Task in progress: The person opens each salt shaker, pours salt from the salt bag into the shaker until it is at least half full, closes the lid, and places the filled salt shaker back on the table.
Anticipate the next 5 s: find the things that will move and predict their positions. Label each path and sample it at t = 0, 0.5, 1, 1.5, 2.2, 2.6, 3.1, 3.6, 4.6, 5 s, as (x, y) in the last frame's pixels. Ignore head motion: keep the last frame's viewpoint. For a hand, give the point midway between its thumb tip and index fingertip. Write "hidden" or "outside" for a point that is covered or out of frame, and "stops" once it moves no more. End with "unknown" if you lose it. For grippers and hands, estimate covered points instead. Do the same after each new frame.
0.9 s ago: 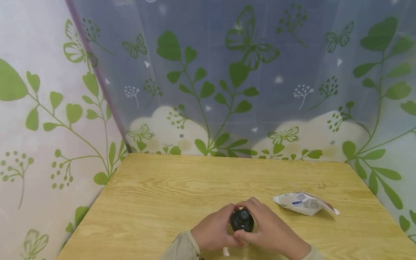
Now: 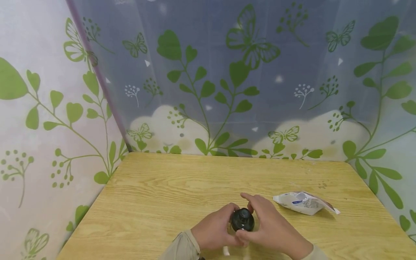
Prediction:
black shaker lid: (242, 220) (243, 221) (243, 220) (243, 220) (243, 220) (243, 219) (243, 219) (242, 219) (243, 218) (250, 206)
right hand: (237, 207) (235, 208) (236, 207) (236, 206) (238, 207) (237, 203) (240, 205) (237, 201) (242, 206) (253, 193)

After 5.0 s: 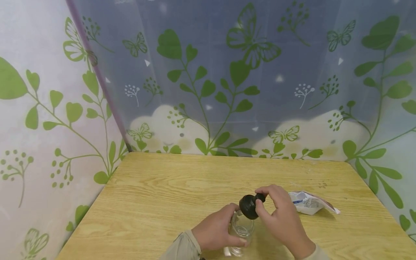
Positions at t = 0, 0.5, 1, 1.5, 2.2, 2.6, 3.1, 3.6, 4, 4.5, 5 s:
black shaker lid: (250, 206) (251, 198) (247, 193) (245, 185) stops
clear glass shaker jar: (240, 233) (240, 233) (240, 234) (239, 235) (240, 236) (240, 235) (241, 234) (241, 233) (241, 235) (242, 235) (251, 235)
white salt bag: (307, 203) (307, 203) (307, 203) (307, 203) (307, 203) (307, 203) (301, 202) (294, 202) (284, 202) (286, 206) (291, 206)
left hand: (243, 222) (243, 224) (244, 223) (243, 222) (243, 223) (243, 223) (243, 223) (244, 223) (244, 222) (244, 221) (242, 203)
right hand: (253, 193) (255, 190) (250, 188) (248, 180) (245, 182) (260, 188) (303, 198) (293, 198) (282, 196) (289, 197) (295, 196)

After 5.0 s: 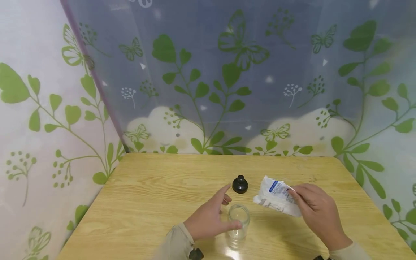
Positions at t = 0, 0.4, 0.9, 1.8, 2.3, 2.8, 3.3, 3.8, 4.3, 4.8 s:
white salt bag: (279, 197) (268, 200) (260, 214) (275, 192) (276, 181) (272, 181) (267, 184) (265, 186) stops
left hand: (236, 197) (243, 183) (256, 197) (264, 176) (262, 172) (254, 180) (248, 188) (246, 191) stops
right hand: (285, 189) (274, 190) (257, 197) (256, 185) (266, 173) (266, 175) (263, 179) stops

